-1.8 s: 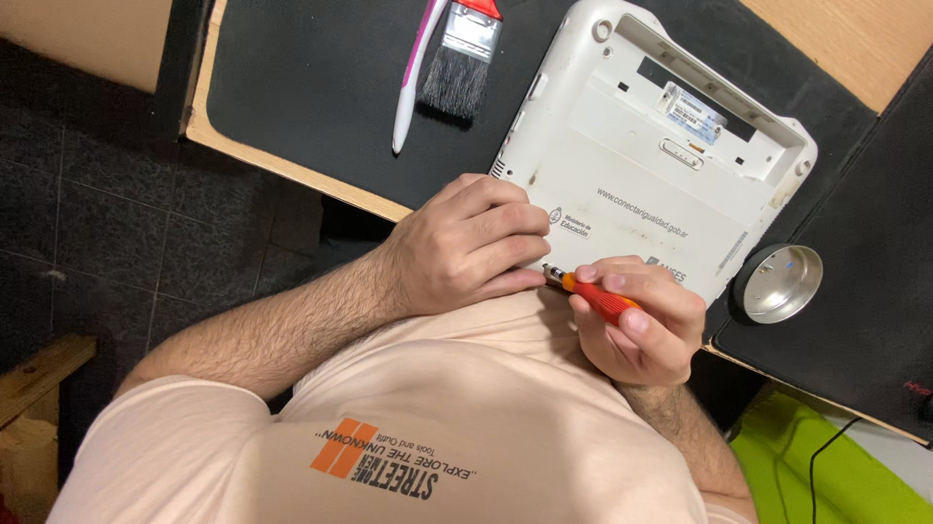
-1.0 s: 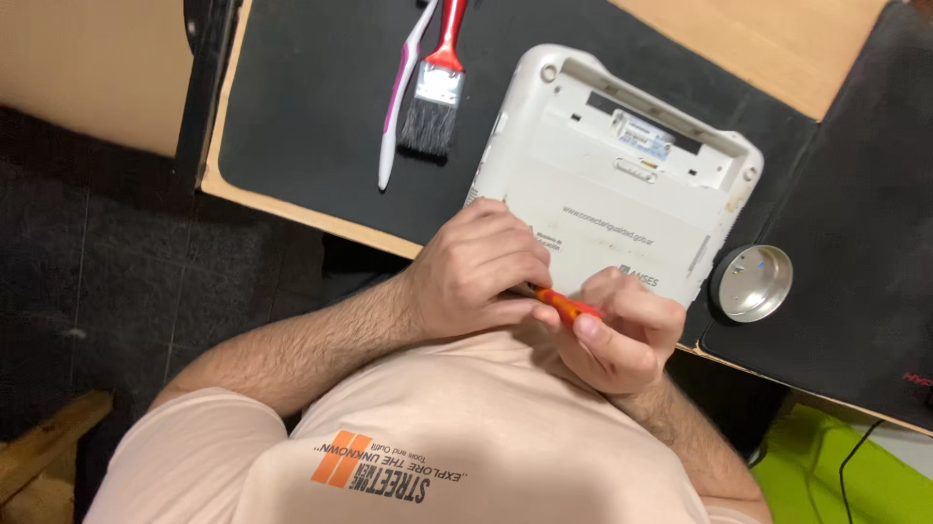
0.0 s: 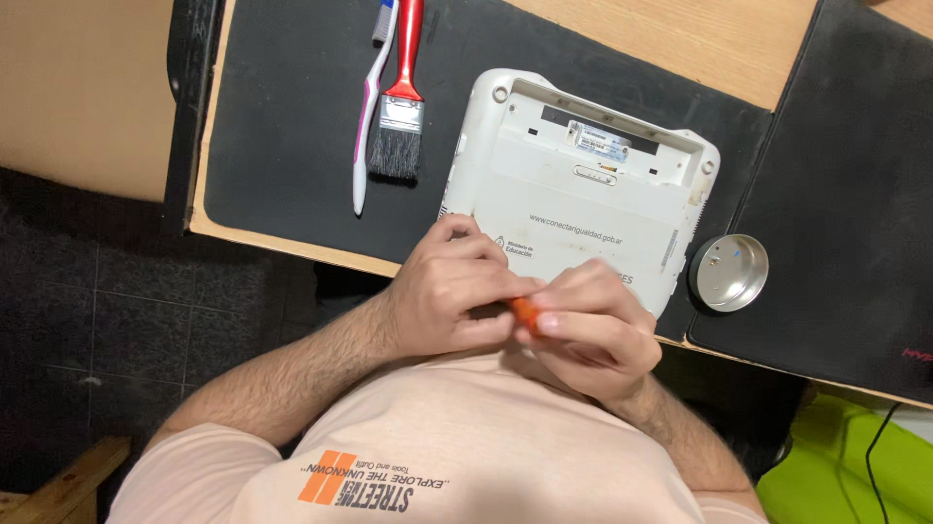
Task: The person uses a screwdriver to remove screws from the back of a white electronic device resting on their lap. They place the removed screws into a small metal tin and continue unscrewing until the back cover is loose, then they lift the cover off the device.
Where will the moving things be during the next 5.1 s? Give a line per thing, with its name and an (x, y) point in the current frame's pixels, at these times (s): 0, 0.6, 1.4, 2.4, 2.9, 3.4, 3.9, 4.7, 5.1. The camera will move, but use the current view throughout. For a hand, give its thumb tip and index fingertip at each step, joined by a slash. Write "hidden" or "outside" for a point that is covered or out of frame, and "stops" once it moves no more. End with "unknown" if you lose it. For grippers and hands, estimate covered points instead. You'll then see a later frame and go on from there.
red and orange screwdriver: (526, 313) (542, 313) (540, 298) (531, 311) (525, 310) (532, 316) (532, 328) stops
left hand: (523, 303)/(533, 293) (535, 305)/(528, 296) (515, 304)/(516, 248) (515, 301)/(514, 251) (538, 331)/(526, 294) (524, 300)/(524, 296) (530, 311)/(529, 307) (534, 309)/(531, 303) (531, 313)/(522, 306)
right hand: (518, 327)/(537, 327) (527, 332)/(544, 313) (534, 308)/(549, 296) (511, 315)/(533, 318) (510, 325)/(538, 324) (510, 337)/(542, 328) (515, 332)/(528, 339) (517, 333)/(534, 339) (508, 344)/(529, 336)

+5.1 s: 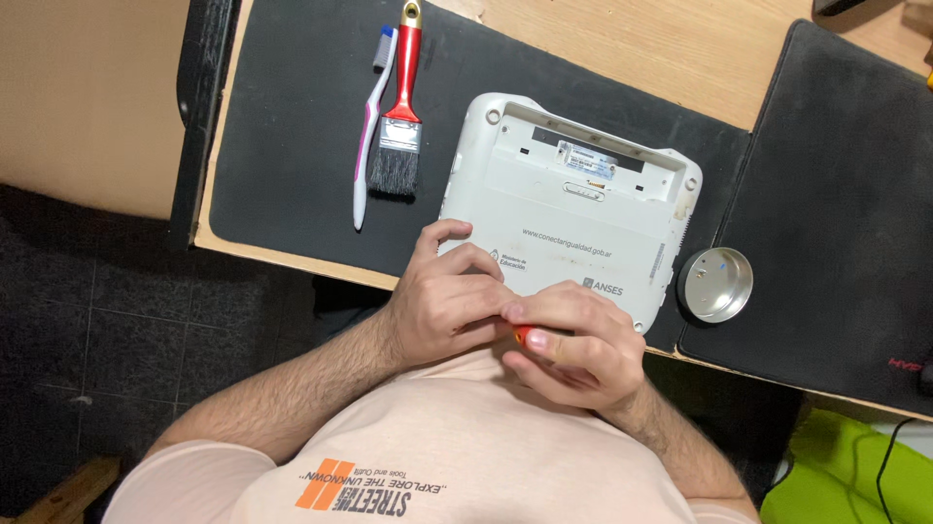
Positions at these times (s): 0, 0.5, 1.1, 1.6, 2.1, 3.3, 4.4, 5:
red and orange screwdriver: (523, 335) (525, 332) (589, 355) (843, 339) (803, 304) (676, 288) (672, 291) (669, 304)
left hand: (523, 321)/(514, 314) (521, 332)/(522, 309) (540, 319)/(533, 310) (598, 322)/(609, 270) (598, 318)/(605, 269) (590, 298)/(600, 287) (588, 297)/(586, 290) (582, 297)/(584, 286)
right hand: (500, 349)/(520, 341) (506, 335)/(531, 337) (559, 355)/(584, 345) (832, 328)/(910, 359) (785, 290)/(859, 321) (665, 293)/(729, 277) (657, 296)/(730, 290) (632, 311)/(729, 314)

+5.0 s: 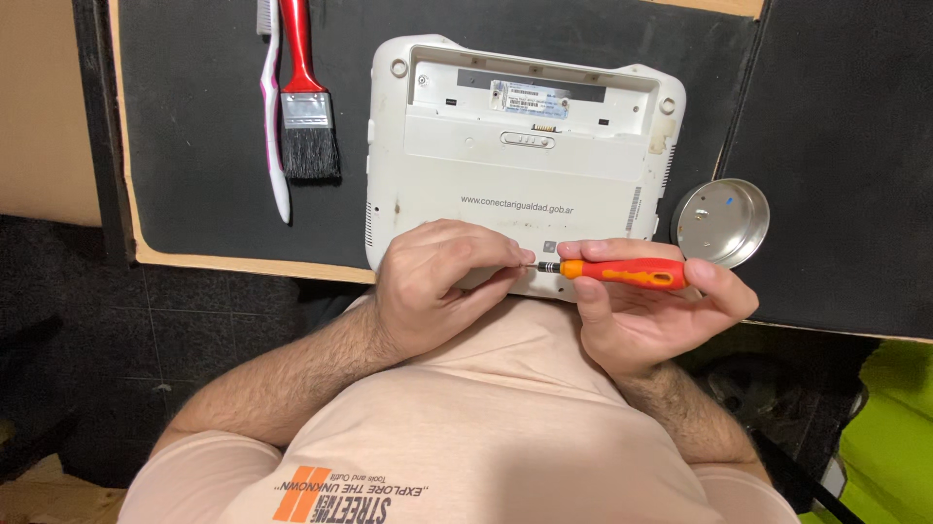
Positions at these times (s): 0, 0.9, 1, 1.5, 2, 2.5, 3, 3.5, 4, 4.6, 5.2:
red and orange screwdriver: (618, 271) (644, 321) (631, 326) (616, 324) (610, 320) (599, 310) (598, 313) (594, 304) (607, 315) (597, 328) hidden
left hand: (524, 269)/(519, 259) (554, 277)/(539, 273) (545, 273)/(537, 282) (531, 265)/(517, 285) (529, 263)/(518, 284) (538, 265)/(519, 280) (549, 274)/(524, 277) (545, 270)/(520, 279) (609, 325)/(585, 296) (589, 316)/(607, 309) (598, 324)/(593, 320)
right hand: (578, 282)/(691, 277) (614, 321)/(710, 346) (600, 321)/(687, 354) (593, 317)/(666, 355) (586, 314)/(654, 349) (585, 317)/(638, 329) (576, 300)/(618, 323) (589, 302)/(619, 326) (585, 319)/(627, 329) (584, 344)/(612, 343) (590, 343)/(600, 355)

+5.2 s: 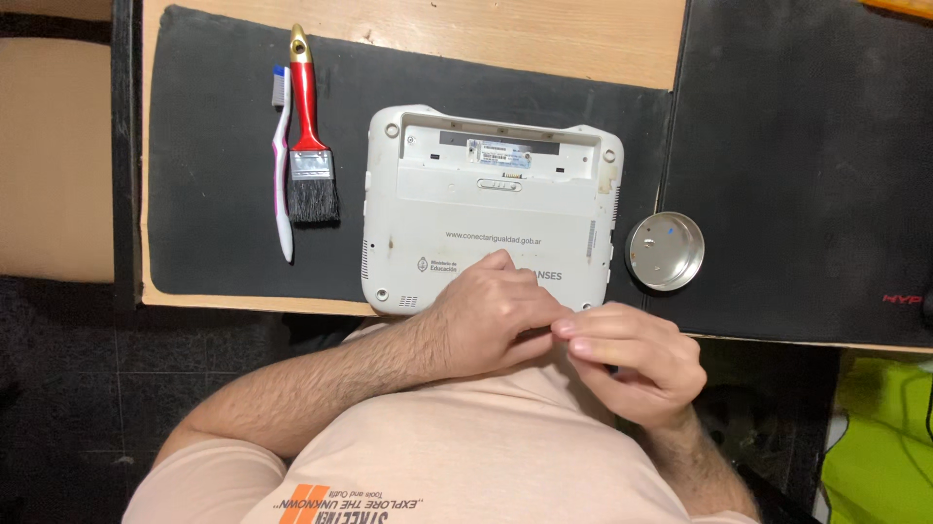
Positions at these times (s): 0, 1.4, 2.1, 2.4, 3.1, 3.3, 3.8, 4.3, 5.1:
red and orange screwdriver: hidden hidden (568, 340) (573, 331) (566, 331) (641, 317) (706, 198) stops
left hand: (565, 333)/(561, 331) (563, 326)/(556, 324) (563, 325)/(551, 323) (560, 327)/(552, 317) (567, 333)/(569, 290) (575, 355)/(576, 267) (520, 305)/(522, 303) (262, 28)/(266, 38) outside
right hand: (558, 346)/(567, 354) (554, 343)/(568, 347) (555, 341)/(572, 350) (554, 353)/(582, 339) (543, 325)/(559, 312) (622, 332)/(699, 278) (701, 205)/(714, 175) (380, 65)/outside outside

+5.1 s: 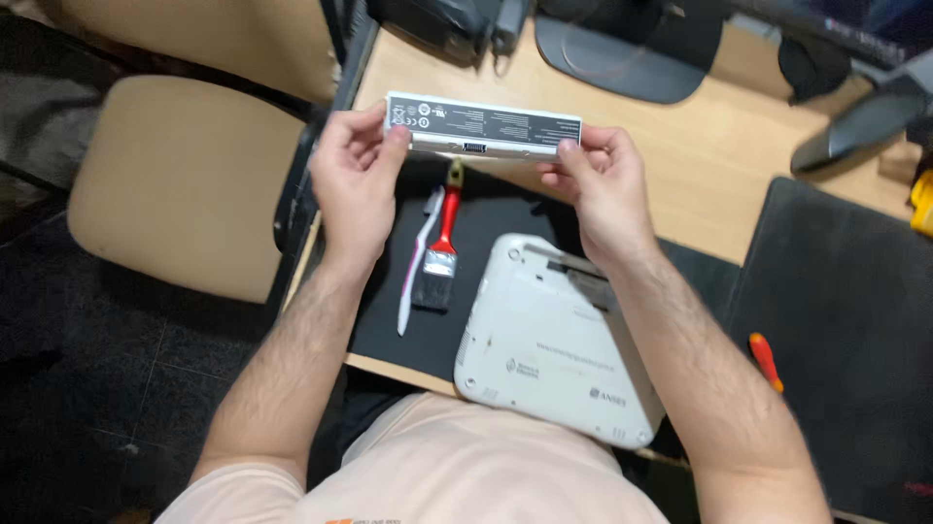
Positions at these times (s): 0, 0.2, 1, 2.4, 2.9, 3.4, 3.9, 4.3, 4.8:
white laptop battery: (483, 128) (497, 227) (578, 383) (594, 289) stops
left hand: (399, 126)/(381, 108) (490, 288)/(426, 168) (527, 395)/(541, 331) (525, 283)/(516, 262) (524, 281)/(513, 262) (521, 280)/(510, 266) (567, 329)/(570, 298) (580, 349)/(570, 293) (582, 348)/(567, 293)
right hand: (565, 141)/(577, 133) (590, 241)/(595, 218) (640, 402)/(664, 384) (658, 331)/(686, 317) (660, 328)/(687, 318) (663, 322)/(686, 313) (620, 342)/(630, 324) (594, 351)/(626, 317) (591, 351)/(616, 316)

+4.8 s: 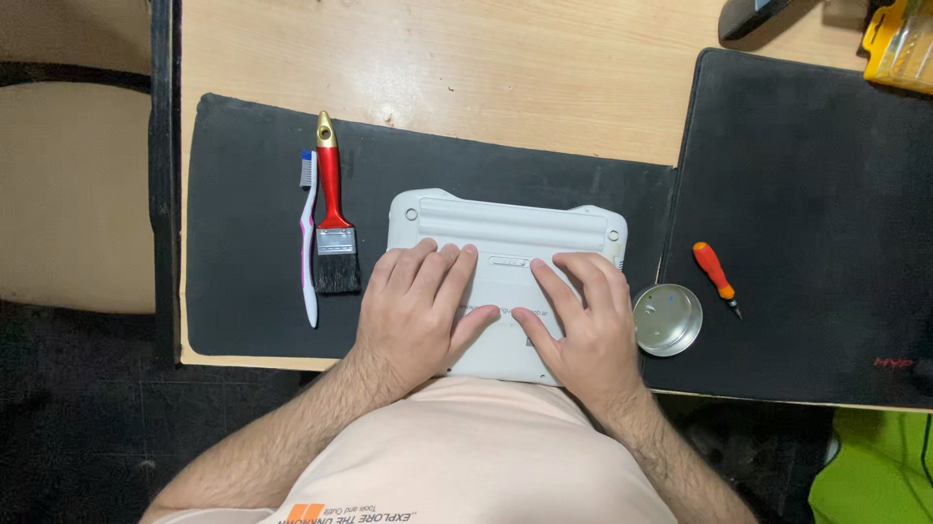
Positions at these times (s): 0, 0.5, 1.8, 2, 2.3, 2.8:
small round metal tin: (666, 319) (666, 319) (666, 319) (670, 324) (718, 319) (722, 322)
left hand: (497, 309)/(474, 249) (494, 312)/(471, 253) (405, 271)/(412, 260) (440, 286)/(426, 259) (444, 296)/(417, 258) (457, 311)/(409, 247)
right hand: (515, 306)/(535, 262) (506, 311)/(523, 265) (632, 319)/(646, 311) (632, 332)/(689, 312) (676, 320)/(744, 308) (588, 362)/(642, 295)

